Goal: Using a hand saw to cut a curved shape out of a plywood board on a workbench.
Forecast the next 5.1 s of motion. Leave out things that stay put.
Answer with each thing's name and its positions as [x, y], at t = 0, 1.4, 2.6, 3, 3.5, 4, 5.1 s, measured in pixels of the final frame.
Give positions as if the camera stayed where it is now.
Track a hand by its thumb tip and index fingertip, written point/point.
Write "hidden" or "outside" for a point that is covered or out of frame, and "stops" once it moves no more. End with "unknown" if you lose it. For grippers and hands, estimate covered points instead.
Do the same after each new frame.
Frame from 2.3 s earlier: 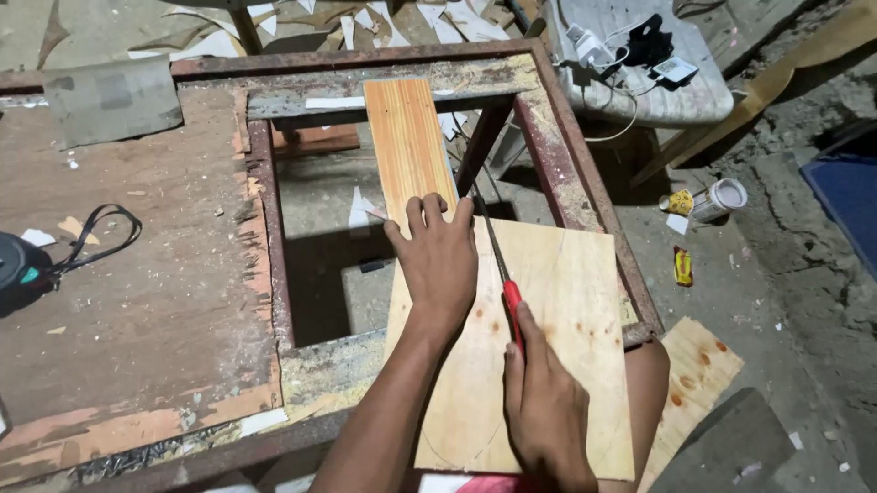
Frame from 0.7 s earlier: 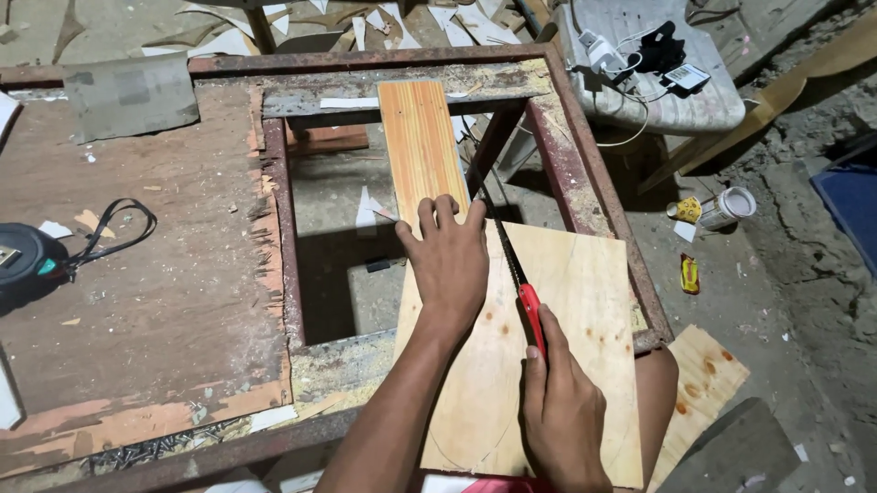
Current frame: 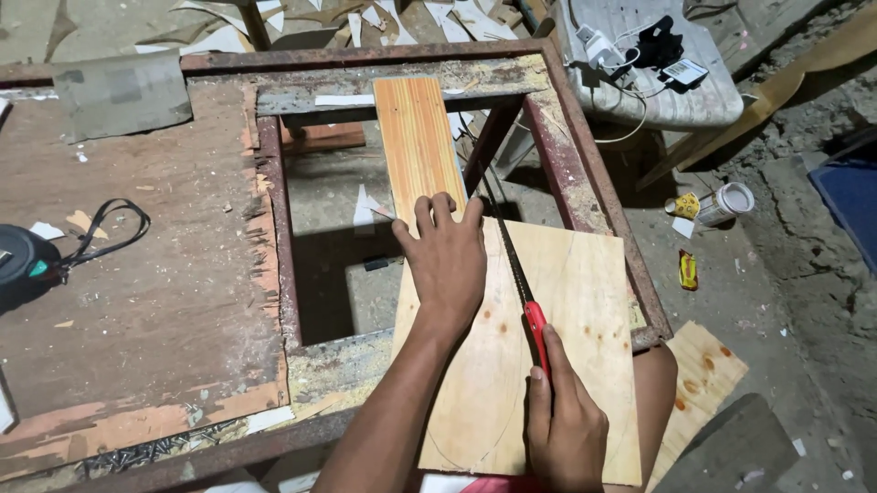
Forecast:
red-handled hand saw: [530, 304] [563, 306] [558, 359] [571, 352] [574, 347] [606, 348] hidden
right hand: [540, 375]/[550, 330] [564, 377]/[578, 341] [558, 467]/[569, 443] [579, 438]/[586, 422] [590, 424]/[594, 381] [625, 444]/[630, 387] unknown

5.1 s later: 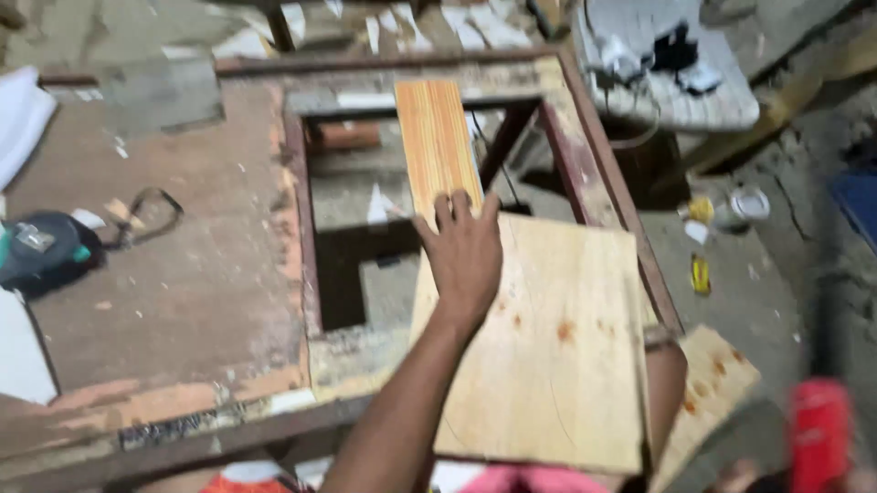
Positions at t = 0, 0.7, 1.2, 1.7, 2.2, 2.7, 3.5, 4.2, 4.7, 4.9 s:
red-handled hand saw: hidden [582, 356] [577, 360] [549, 322] [542, 305] [532, 281] [519, 244] [516, 236] [513, 228] [512, 226]

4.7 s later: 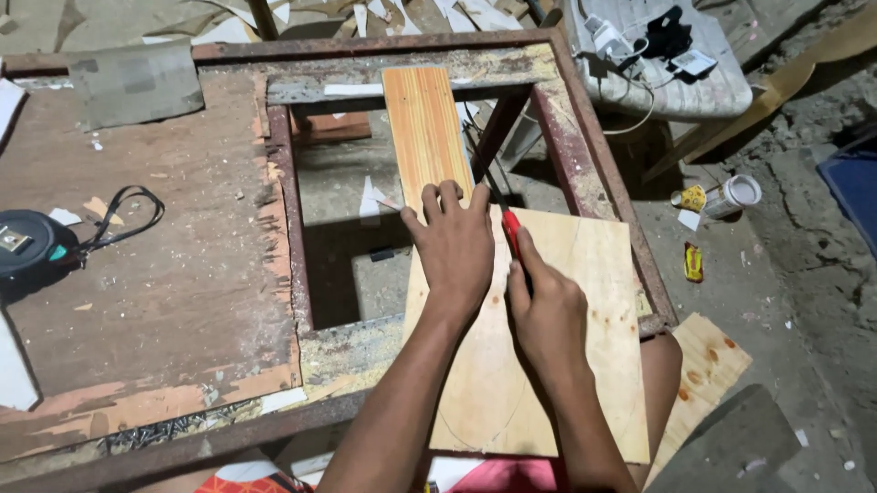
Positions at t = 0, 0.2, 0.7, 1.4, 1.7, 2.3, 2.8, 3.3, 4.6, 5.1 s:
red-handled hand saw: [508, 216] [507, 215] [533, 232] [555, 328] [554, 327] [564, 342] [563, 350] [582, 346] [541, 331] [521, 272]
left hand: [485, 212]/[478, 215] [484, 212]/[478, 215] [473, 216]/[478, 203] [468, 220]/[479, 202] [474, 217]/[479, 202] [474, 218]/[480, 204] [479, 214]/[478, 204] [487, 213]/[482, 208] [479, 206]/[462, 207] [475, 206]/[460, 204]
right hand: [519, 272]/[521, 232] [517, 268]/[519, 229] [549, 296]/[557, 253] [567, 423]/[569, 401] [567, 423]/[567, 400] [570, 445]/[583, 417] [578, 446]/[579, 431] [609, 427]/[609, 383] [542, 391]/[550, 340] [520, 331]/[526, 280]

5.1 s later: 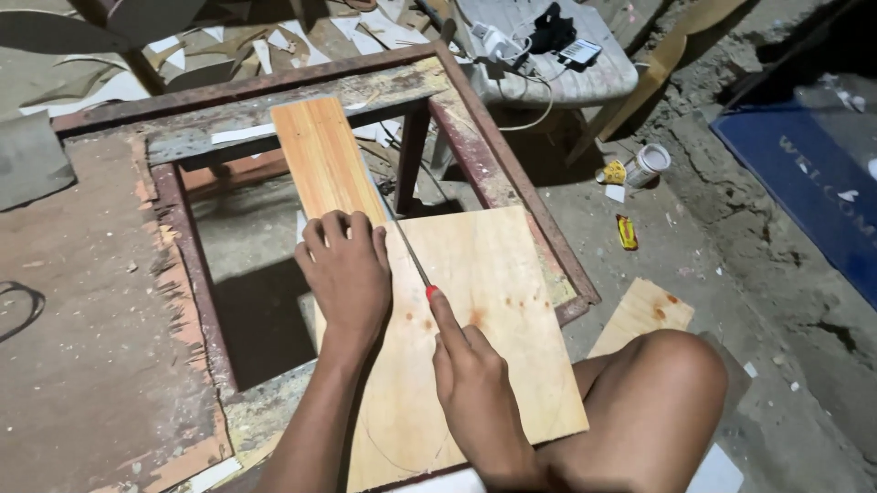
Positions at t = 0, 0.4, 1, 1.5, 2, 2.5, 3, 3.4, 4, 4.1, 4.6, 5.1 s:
red-handled hand saw: [429, 286] [439, 286] [442, 311] [437, 317] [449, 329] [427, 292] [422, 285] [422, 275] [412, 255] [412, 257] [435, 310] [442, 329]
right hand: [441, 344]/[434, 293] [448, 341]/[448, 296] [455, 367]/[454, 319] [447, 381]/[448, 382] [468, 384]/[462, 342] [438, 346]/[438, 296] [434, 337]/[430, 288] [433, 328]/[429, 278] [422, 305]/[419, 257] [423, 308]/[421, 260] [448, 360]/[442, 307] [453, 382]/[454, 346]

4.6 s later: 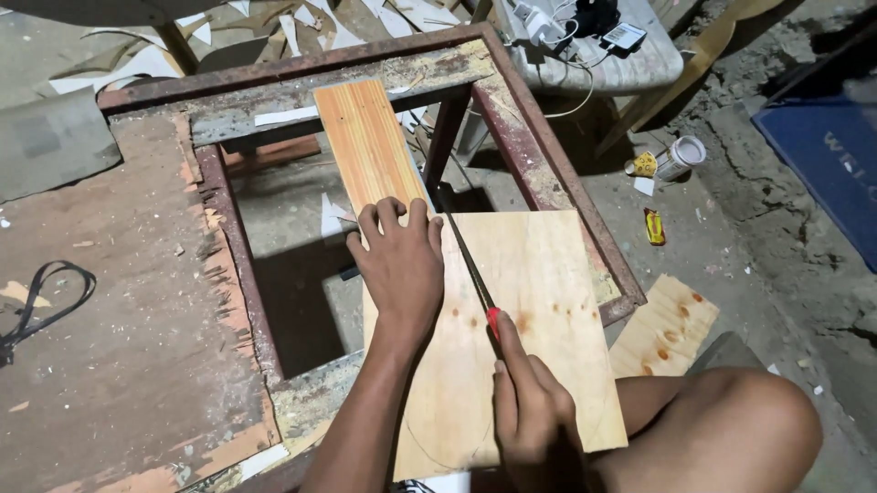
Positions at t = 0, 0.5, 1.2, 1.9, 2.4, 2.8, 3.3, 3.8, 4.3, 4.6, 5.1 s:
red-handled hand saw: [491, 310] [505, 331] [488, 300] [497, 298] [506, 311] [515, 305] [496, 281] [490, 278] [496, 286] [517, 320] [539, 367]
left hand: [434, 219]/[417, 218] [433, 221]/[418, 218] [436, 220]/[417, 217] [437, 218]/[415, 216] [440, 218]/[422, 212] [459, 261]/[448, 223] stops
right hand: [502, 361]/[499, 307] [516, 386]/[519, 350] [507, 359]/[500, 311] [512, 357]/[506, 303] [520, 365]/[517, 312] [529, 365]/[527, 312] [509, 338]/[504, 285] [504, 335]/[501, 281] [510, 342]/[505, 287] [528, 375]/[525, 316] [555, 423]/[549, 375]

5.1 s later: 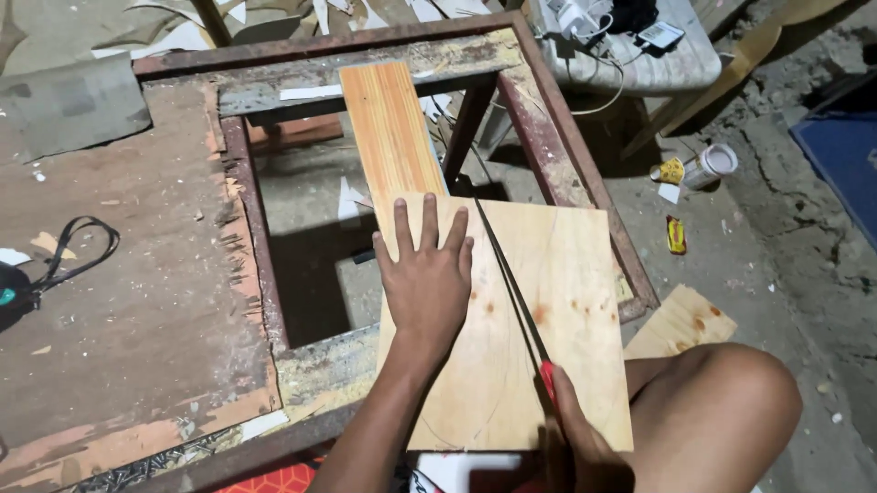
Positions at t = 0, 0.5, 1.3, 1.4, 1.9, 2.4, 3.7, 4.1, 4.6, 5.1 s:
red-handled hand saw: [543, 356] [541, 362] [530, 314] [509, 275] [494, 247] [488, 246] [492, 274] [487, 251] [501, 309] [521, 321]
plywood board with pencilled curve: [510, 323] [507, 319] [510, 319] [510, 321] [506, 324] [495, 326] [488, 333] [490, 332] [501, 328] [513, 314]
left hand: [470, 241]/[463, 205] [469, 240]/[462, 206] [470, 239]/[463, 206] [470, 238]/[463, 205] [467, 237]/[457, 208] [424, 158]/[365, 143] [441, 161]/[379, 137] [462, 192]/[416, 150] [458, 193]/[415, 159] [449, 191]/[420, 173]
right hand: [554, 413]/[552, 364] [554, 424]/[549, 377] [538, 373]/[538, 311] [521, 331]/[520, 277] [501, 296]/[499, 244] [494, 296]/[497, 246] [500, 337]/[503, 279] [494, 303]/[497, 251] [509, 375]/[516, 320] [535, 389]/[533, 338]

